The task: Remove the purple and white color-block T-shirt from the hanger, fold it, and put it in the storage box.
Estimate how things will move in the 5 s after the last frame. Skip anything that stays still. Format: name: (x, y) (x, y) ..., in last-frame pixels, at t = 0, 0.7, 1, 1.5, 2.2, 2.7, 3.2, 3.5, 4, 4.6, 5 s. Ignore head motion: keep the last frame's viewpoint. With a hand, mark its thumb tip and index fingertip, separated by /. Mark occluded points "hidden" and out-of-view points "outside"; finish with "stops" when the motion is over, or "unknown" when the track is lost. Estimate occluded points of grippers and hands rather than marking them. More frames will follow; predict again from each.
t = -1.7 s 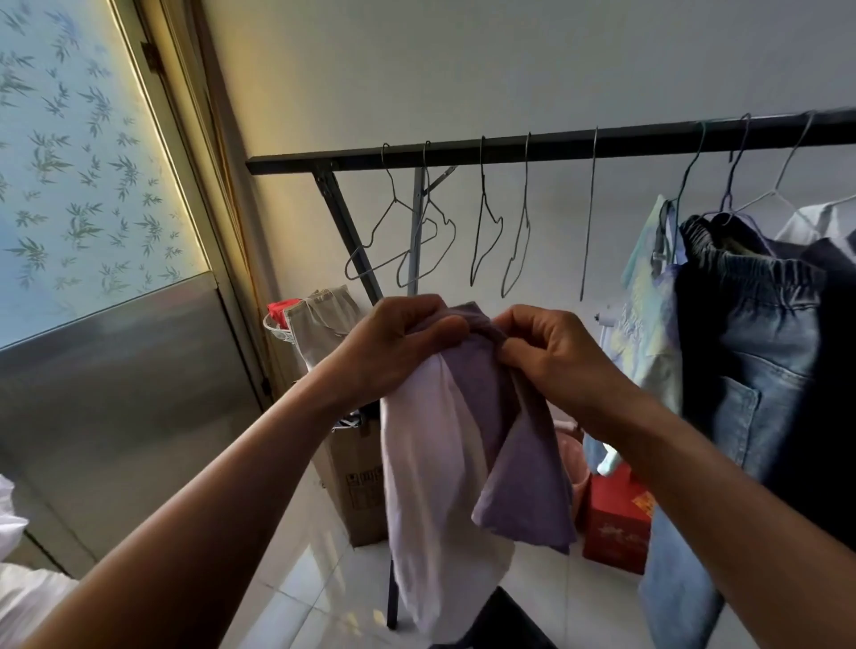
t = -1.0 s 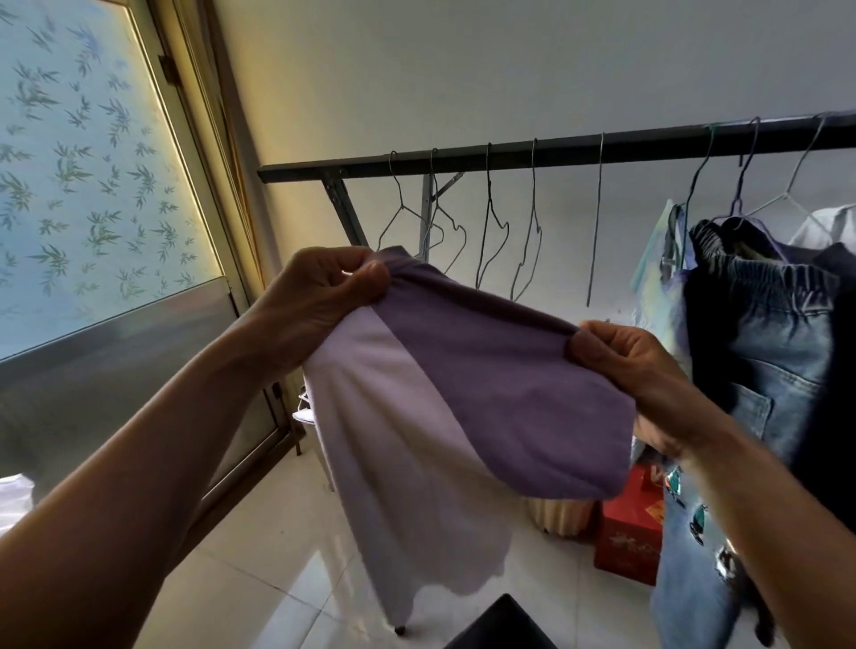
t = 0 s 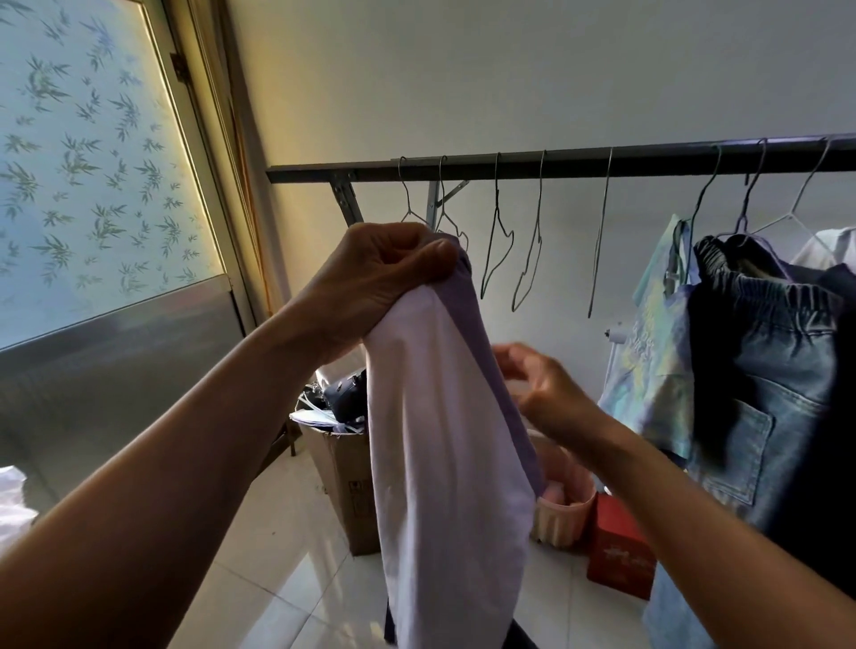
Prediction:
purple and white color-block T-shirt: (448, 455) (499, 469) (505, 490) (483, 484) (481, 477) (486, 465) (466, 476) (470, 414) (414, 472) (416, 560) (434, 598)
left hand: (449, 252)/(458, 273) (393, 301)/(420, 331) (401, 375)/(468, 402) (460, 408)/(446, 360) (401, 353)/(433, 376) (443, 403)/(452, 420) (404, 375)/(396, 402) (427, 431)/(453, 461) (372, 444)/(383, 446) (378, 478)/(388, 482) (381, 517)/(397, 539)
right hand: (490, 350)/(480, 346) (491, 342)/(468, 340) (505, 349)/(483, 353) (497, 405)/(499, 351) (506, 350)/(500, 372) (525, 377)/(490, 406) (506, 384)/(488, 397) (486, 394)/(468, 410) (419, 471)/(405, 460) (400, 485)/(401, 487) (425, 524)/(423, 536)

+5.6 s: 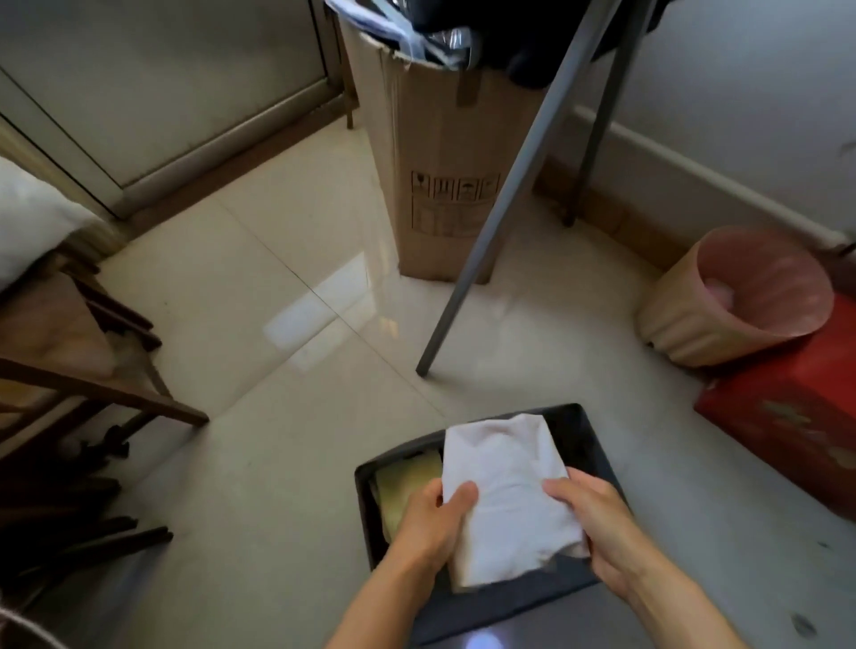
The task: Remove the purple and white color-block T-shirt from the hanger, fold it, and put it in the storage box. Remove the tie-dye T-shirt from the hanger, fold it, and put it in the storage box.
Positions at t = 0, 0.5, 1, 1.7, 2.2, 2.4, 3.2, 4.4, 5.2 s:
purple and white color-block T-shirt: (508, 498) (512, 523) (487, 489) (487, 489) (487, 489) hidden hidden hidden hidden
left hand: (471, 489)/(469, 487) (473, 533)/(481, 522) (460, 499)/(463, 485) (580, 411)/(595, 395) unknown
right hand: (539, 495)/(533, 492) (537, 520)/(529, 504) (522, 485)/(521, 464) (631, 419)/(605, 392) unknown

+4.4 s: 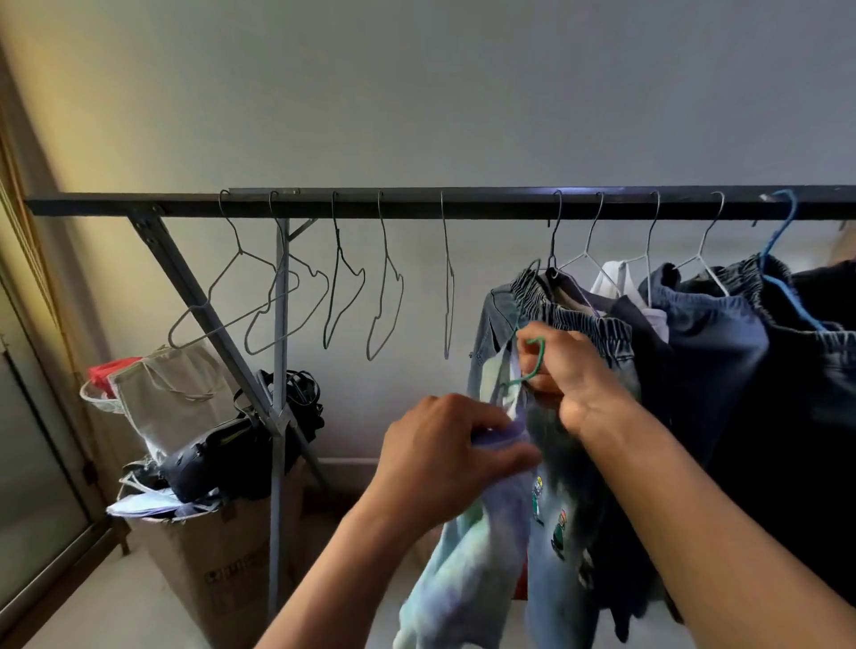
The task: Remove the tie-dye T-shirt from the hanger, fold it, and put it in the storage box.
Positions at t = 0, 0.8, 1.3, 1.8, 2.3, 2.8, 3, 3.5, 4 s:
tie-dye T-shirt: (475, 535) (403, 512) (361, 507) (366, 507) (438, 535) (355, 540) (367, 532) (378, 576) (382, 591)
green wire hanger: (522, 379) (484, 274) (381, 277) (386, 289) stops
left hand: (536, 447)/(492, 446) (402, 400)/(413, 420) (362, 381)/(378, 387) (337, 405)/(367, 382) (272, 480)/(279, 471) (243, 443)/(265, 439) (244, 415)/(250, 425) (266, 420)/(269, 449) (361, 443)/(367, 457)
right hand: (513, 335)/(531, 347) (499, 296)/(488, 296) (392, 285)/(401, 300) (367, 369)/(358, 380) (447, 379)/(442, 390) (482, 379)/(479, 396) (462, 404)/(455, 403) (443, 404)/(450, 411) (372, 423)/(383, 449)

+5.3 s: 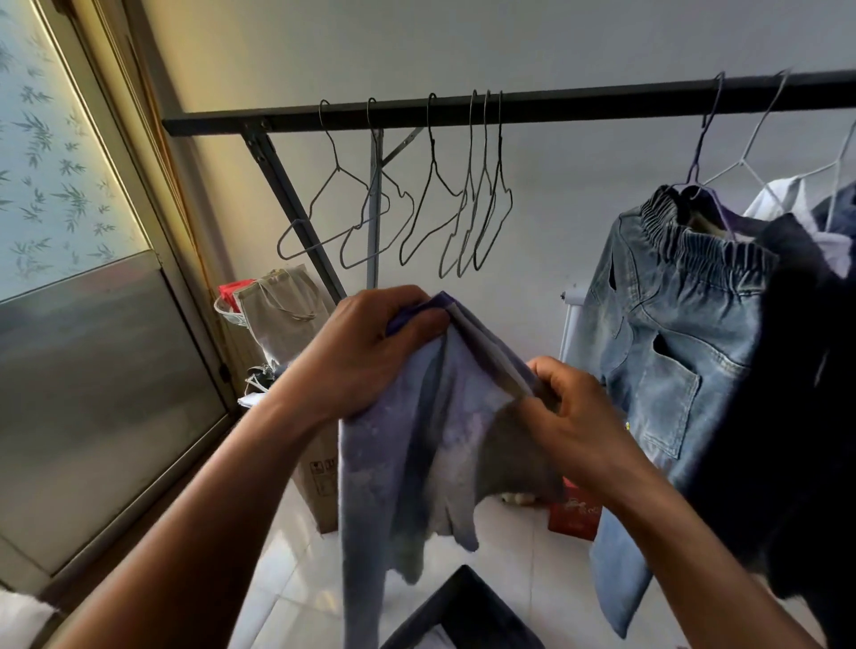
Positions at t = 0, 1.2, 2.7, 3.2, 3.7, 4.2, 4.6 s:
tie-dye T-shirt: (428, 435) (419, 426) (461, 475) (443, 485) (452, 471) (463, 452) (454, 477)
left hand: (441, 309)/(428, 334) (377, 283)/(379, 311) (403, 385)/(408, 361) (415, 425)/(412, 364) (377, 361)/(404, 384) (410, 437)/(418, 440) (382, 400)/(366, 383)
right hand: (508, 391)/(516, 403) (575, 329)/(565, 342) (483, 353)/(457, 344) (478, 415)/(466, 380) (494, 359)/(475, 362) (544, 334)/(484, 358) (492, 410)/(479, 409)

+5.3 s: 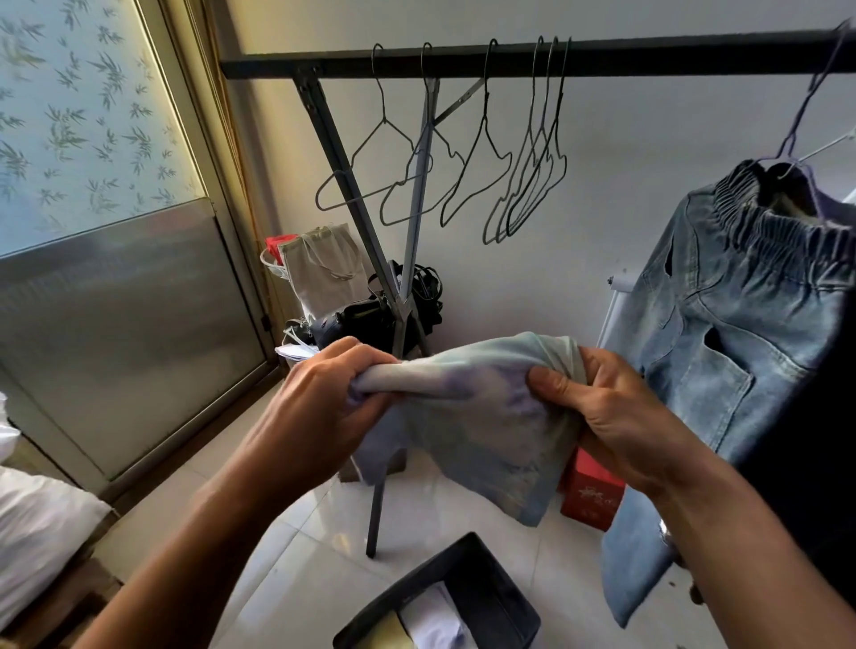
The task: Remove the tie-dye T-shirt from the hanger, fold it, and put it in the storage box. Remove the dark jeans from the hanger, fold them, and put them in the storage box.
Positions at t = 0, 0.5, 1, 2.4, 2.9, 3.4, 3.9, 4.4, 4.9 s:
tie-dye T-shirt: (475, 415) (449, 450) (391, 473) outside outside (382, 635) stops
left hand: (405, 392)/(404, 369) (362, 382)/(385, 393) (351, 427)/(361, 435) outside outside (358, 608)/(362, 605) (357, 526)/(363, 521) (320, 462)/(333, 452) (398, 349)/(413, 337)
right hand: (530, 370)/(505, 367) (519, 322)/(532, 381) (432, 443)/(419, 465) outside/(409, 639) outside (423, 630)/(414, 625) (442, 558)/(431, 552) (512, 491)/(500, 484) (627, 375)/(608, 365)

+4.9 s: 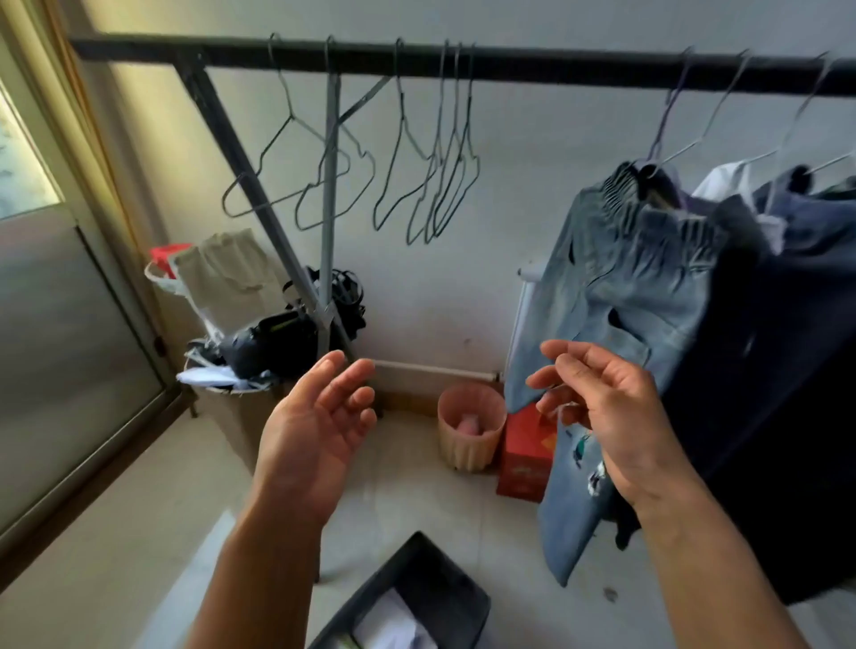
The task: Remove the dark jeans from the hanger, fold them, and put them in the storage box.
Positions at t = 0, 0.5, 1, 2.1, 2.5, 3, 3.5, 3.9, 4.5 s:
dark blue jeans: (615, 321) (615, 321) (589, 334) (486, 434) (488, 426) (424, 444) (398, 452) (367, 446) (337, 475)
green wire hanger: (463, 167) (463, 167) (463, 167) (463, 167) (463, 167) (463, 167) (463, 167) (425, 155) (441, 154)
purple wire hanger: (655, 163) (669, 159) (655, 171) (557, 263) (567, 252) (603, 166) (507, 194) (437, 195) (448, 191)
left hand: (337, 360)/(351, 346) (436, 310)/(451, 296) (448, 309)/(462, 298) (554, 324)/(519, 322) (536, 372)/(493, 369) (451, 353)/(422, 350) (400, 374)/(372, 378) (360, 367)/(329, 378) (308, 358)/(284, 354)
right hand: (558, 359)/(541, 351) (704, 192)/(686, 207) (657, 209)/(656, 222) (544, 258)/(547, 261) (568, 231)/(576, 218) (623, 101)/(622, 105) (525, 165)/(518, 177) (440, 170)/(440, 180) (388, 337)/(395, 324)

